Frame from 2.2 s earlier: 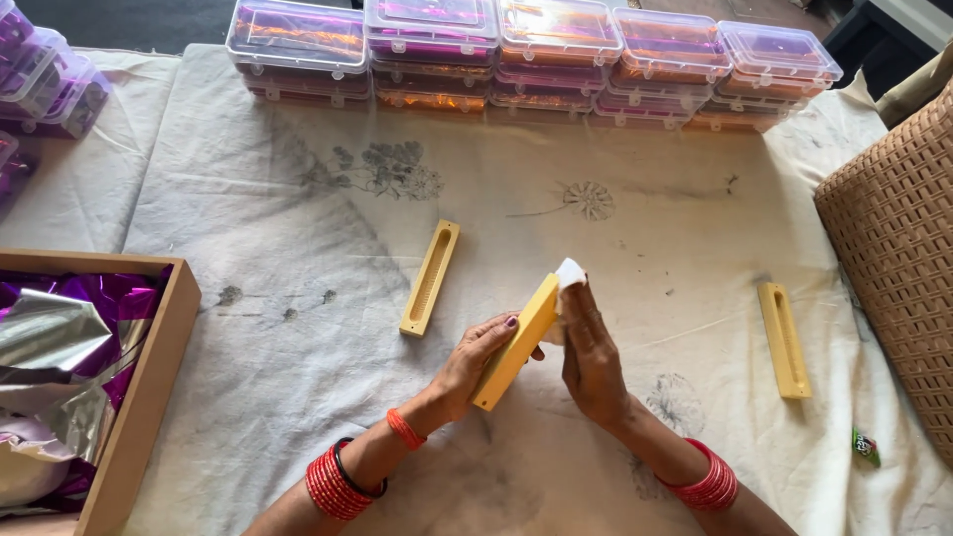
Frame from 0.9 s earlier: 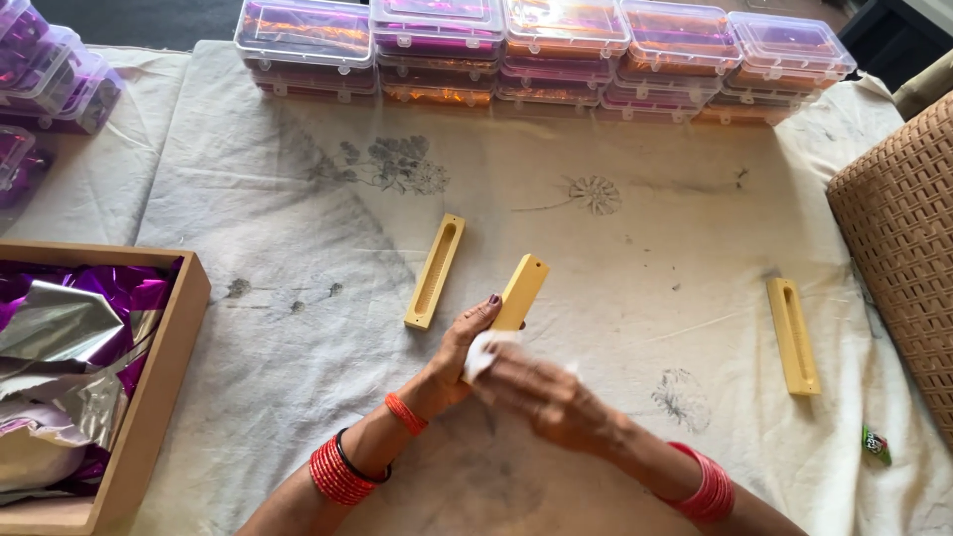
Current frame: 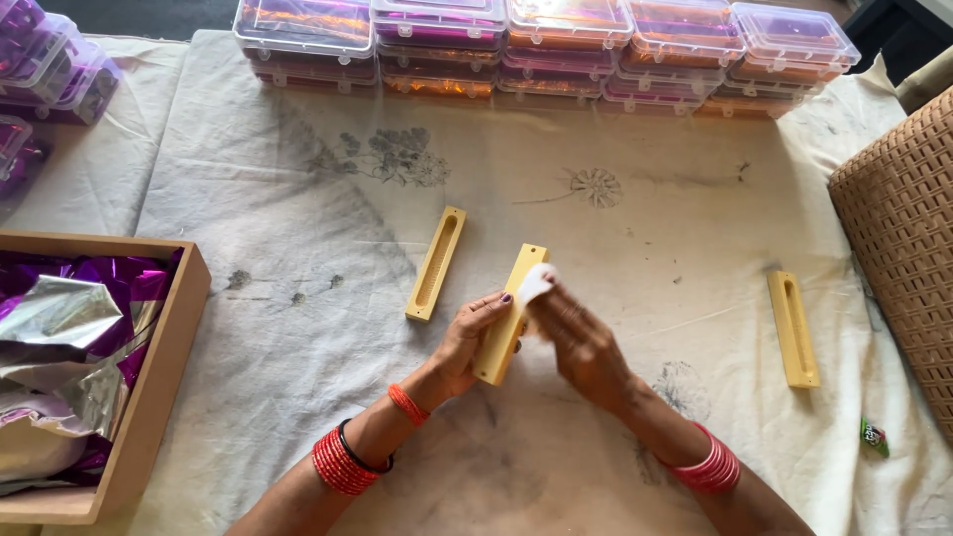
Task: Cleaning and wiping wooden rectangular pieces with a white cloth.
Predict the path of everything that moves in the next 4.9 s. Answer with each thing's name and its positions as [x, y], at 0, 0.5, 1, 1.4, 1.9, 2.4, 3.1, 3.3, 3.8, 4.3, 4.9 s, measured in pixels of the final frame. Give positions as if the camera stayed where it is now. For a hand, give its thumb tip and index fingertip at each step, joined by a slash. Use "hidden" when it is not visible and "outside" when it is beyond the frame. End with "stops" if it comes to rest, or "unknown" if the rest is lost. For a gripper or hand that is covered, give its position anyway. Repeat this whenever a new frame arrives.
grooved yellow wooden block: [511, 314] [508, 310] [511, 314] [519, 335] [515, 332] [514, 324] [511, 306] [511, 321] [540, 290] [550, 238] [551, 237]
white cloth: [536, 284] [507, 319] [498, 354] [564, 271] [565, 262] [521, 308] [497, 363] [541, 279] [552, 261] [544, 282] [537, 307]
left hand: [505, 299]/[525, 300] [497, 289]/[519, 283] [502, 301]/[520, 295] [523, 313]/[540, 318] [514, 307]/[528, 320] [502, 287]/[516, 316] [498, 289]/[541, 297] [504, 296]/[525, 315] [532, 268]/[556, 285] [539, 223]/[569, 227] [539, 224]/[567, 242]
right hand: [545, 324]/[522, 315] [521, 363]/[497, 362] [502, 381]/[480, 378] [573, 311]/[551, 286] [565, 309]/[546, 284] [523, 351]/[501, 344] [509, 392]/[486, 381] [561, 304]/[541, 285] [568, 309]/[545, 281] [558, 324]/[529, 300] [547, 343]/[522, 324]

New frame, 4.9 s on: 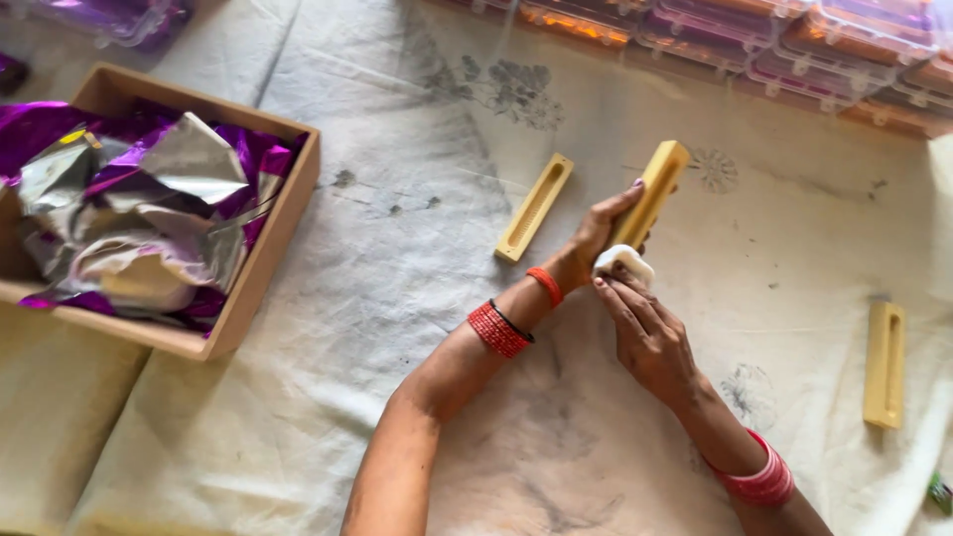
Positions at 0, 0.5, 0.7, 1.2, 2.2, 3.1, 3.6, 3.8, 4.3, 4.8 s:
grooved yellow wooden block: [645, 204] [668, 257] [660, 240] [670, 261] [631, 219] [676, 295] [670, 291] [647, 266] [608, 231] [605, 232]
white cloth: [622, 266] [708, 238] [645, 272] [735, 228] [744, 168] [712, 185] [670, 173] [670, 154] [712, 169] [731, 206]
left hand: [638, 187]/[658, 214] [673, 231]/[683, 257] [669, 229]/[678, 252] [681, 241]/[684, 267] [626, 198]/[635, 216] [705, 325]/[706, 269] [718, 319]/[689, 284] [698, 283]/[661, 262] [633, 216]/[629, 223] [590, 204]/[626, 254]
right hand: [621, 304]/[603, 279] [694, 276]/[685, 251] [633, 310]/[622, 291] [724, 261]/[720, 242] [771, 157]/[774, 142] [753, 169]/[752, 152] [704, 155]/[701, 141] [703, 140]/[702, 126] [732, 163]/[715, 135] [742, 199]/[732, 181]

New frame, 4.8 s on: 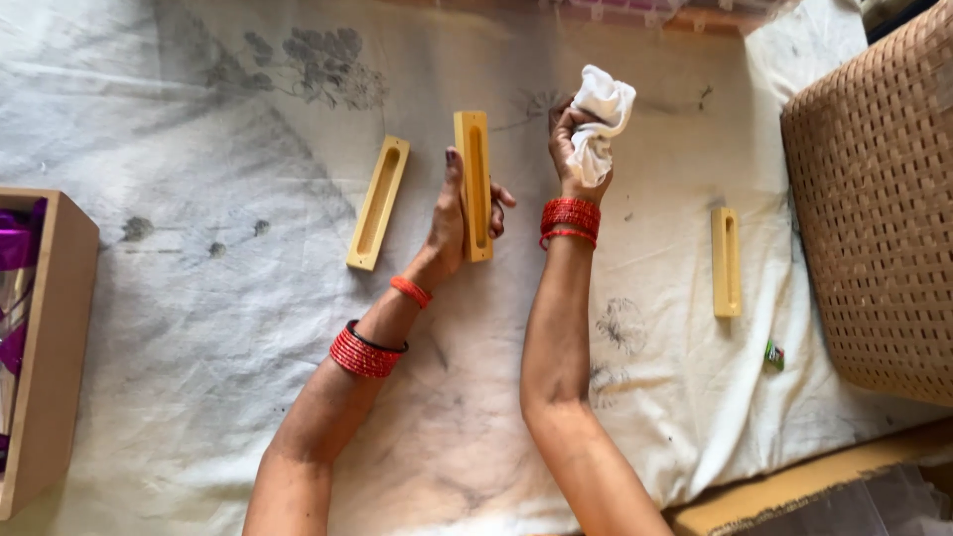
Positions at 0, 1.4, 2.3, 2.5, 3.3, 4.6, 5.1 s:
grooved yellow wooden block: [475, 185] [470, 197] [462, 201] [449, 195] [428, 172] [439, 176] [446, 174]
white cloth: [599, 122] [567, 139] [531, 137] [454, 164] [443, 173] [433, 176] [479, 126]
left hand: [450, 158]/[504, 202] [450, 164]/[483, 191] [439, 172]/[476, 194] [425, 170]/[466, 165] [418, 172]/[420, 142] [411, 170]/[441, 158] [427, 165]/[449, 151]
right hand: [608, 113]/[595, 94] [609, 127]/[584, 114] [586, 115]/[546, 105] [472, 169]/[472, 144] [452, 200]/[450, 177] [448, 208]/[446, 206] [485, 167]/[481, 155]

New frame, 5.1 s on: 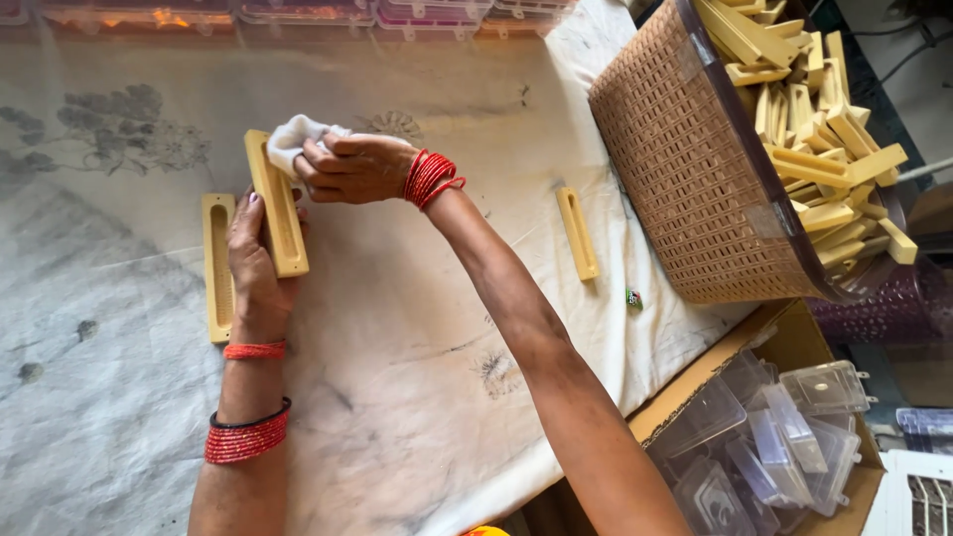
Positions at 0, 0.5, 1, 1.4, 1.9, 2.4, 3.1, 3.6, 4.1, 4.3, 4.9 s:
grooved yellow wooden block: [277, 203] [283, 202] [289, 202] [271, 197] [274, 192] [306, 209] [313, 212] [297, 201] [290, 203] [318, 222] [316, 220]
white cloth: [299, 146] [335, 131] [311, 139] [276, 213] [292, 248] [320, 178] [324, 203] [293, 238] [300, 237] [319, 168] [313, 168]
left hand: [252, 197]/[274, 178] [257, 195]/[275, 173] [272, 197]/[279, 173] [263, 203]/[278, 178] [250, 194]/[271, 170] [287, 198]/[304, 174] [297, 204]/[309, 180] [264, 198]/[286, 178] [206, 199]/[287, 184] [236, 199]/[316, 197] [265, 198]/[313, 191]
right hand: [320, 185]/[311, 174] [351, 162]/[346, 155] [322, 171]/[309, 163] [295, 251]/[277, 250] [310, 273]/[297, 270] [333, 213]/[326, 209] [337, 222]/[332, 221] [315, 255]/[291, 248] [301, 270]/[280, 265] [314, 203]/[294, 187] [321, 196]/[291, 177]

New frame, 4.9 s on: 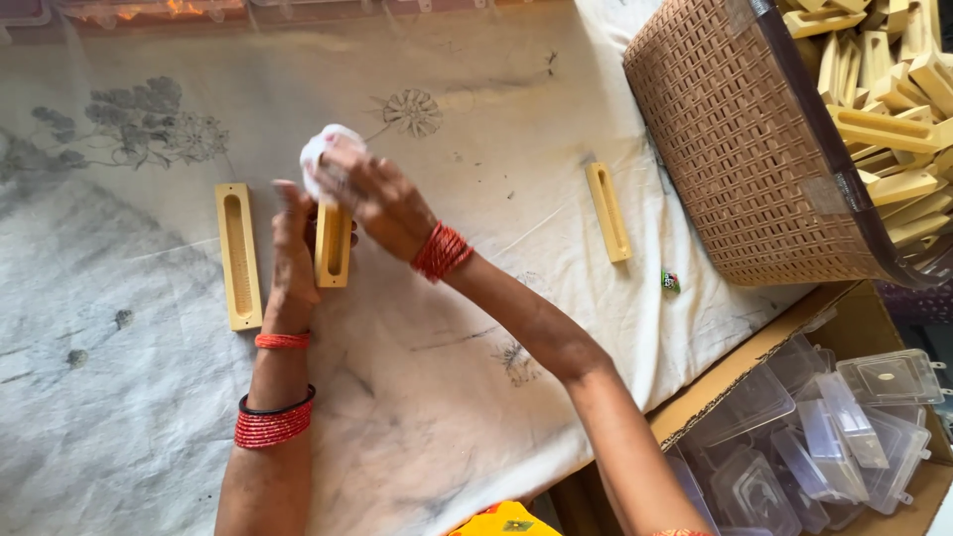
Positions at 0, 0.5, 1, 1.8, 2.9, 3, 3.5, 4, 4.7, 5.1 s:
grooved yellow wooden block: [335, 213] [282, 192] [337, 195] [368, 221] [307, 167] [308, 162] [395, 195] [390, 185] [395, 181] [377, 216]
white cloth: [331, 158] [294, 232] [314, 223] [366, 238] [307, 167] [308, 186] [389, 244] [389, 237] [390, 234] [382, 255]
left hand: [281, 193]/[332, 182] [256, 182]/[272, 161] [314, 180]/[317, 154] [376, 221]/[347, 167] [292, 157]/[299, 135] [293, 154]/[299, 133] [401, 206]/[420, 165] [392, 210]/[411, 166] [399, 194]/[410, 164] [357, 194]/[368, 175]
right hand: [341, 187]/[307, 169] [324, 245]/[282, 234] [349, 250]/[302, 230] [394, 263]/[357, 237] [333, 185]/[296, 151] [339, 207]/[304, 176] [409, 252]/[381, 235] [415, 249]/[383, 229] [412, 246]/[383, 226] [405, 273]/[379, 262]

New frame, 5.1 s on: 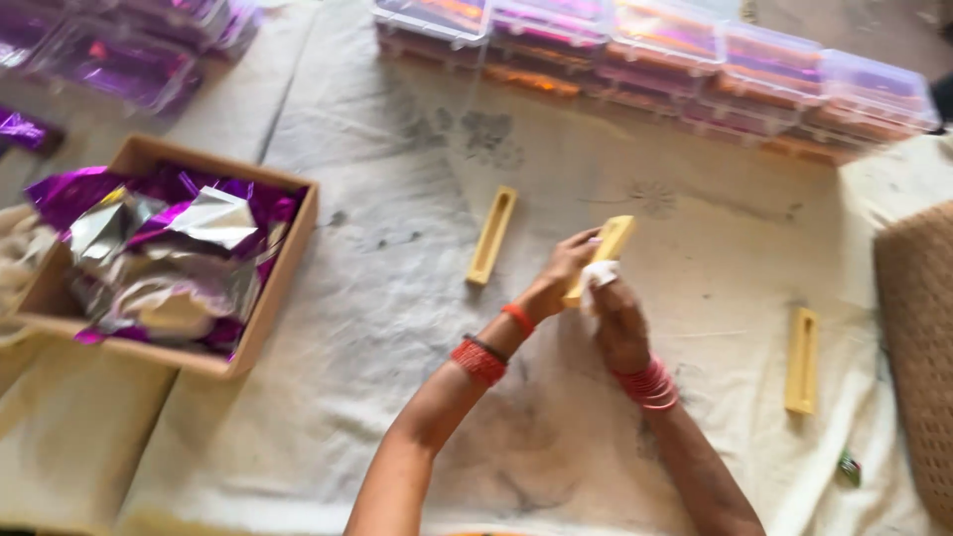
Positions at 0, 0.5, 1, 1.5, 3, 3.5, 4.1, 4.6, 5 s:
grooved yellow wooden block: [599, 262] [575, 271] [574, 273] [581, 269] [556, 237] [565, 239] [572, 243] [579, 257] [573, 237]
white cloth: [599, 278] [595, 252] [605, 229] [625, 214] [549, 291] [563, 268] [575, 251] [611, 216] [571, 255]
left hand: [594, 239]/[607, 232] [575, 251]/[588, 240] [576, 250]/[589, 240] [580, 252]/[598, 251] [540, 220]/[567, 203] [553, 225]/[586, 212] [550, 222]/[596, 222] [543, 225]/[600, 236] [541, 213]/[595, 218]
right hand: [608, 303]/[595, 281] [609, 281]/[584, 256] [623, 254]/[604, 224] [634, 242]/[630, 208] [548, 321]/[532, 300] [576, 293]/[555, 267] [585, 281]/[567, 252] [610, 243]/[601, 213] [577, 278]/[557, 257]

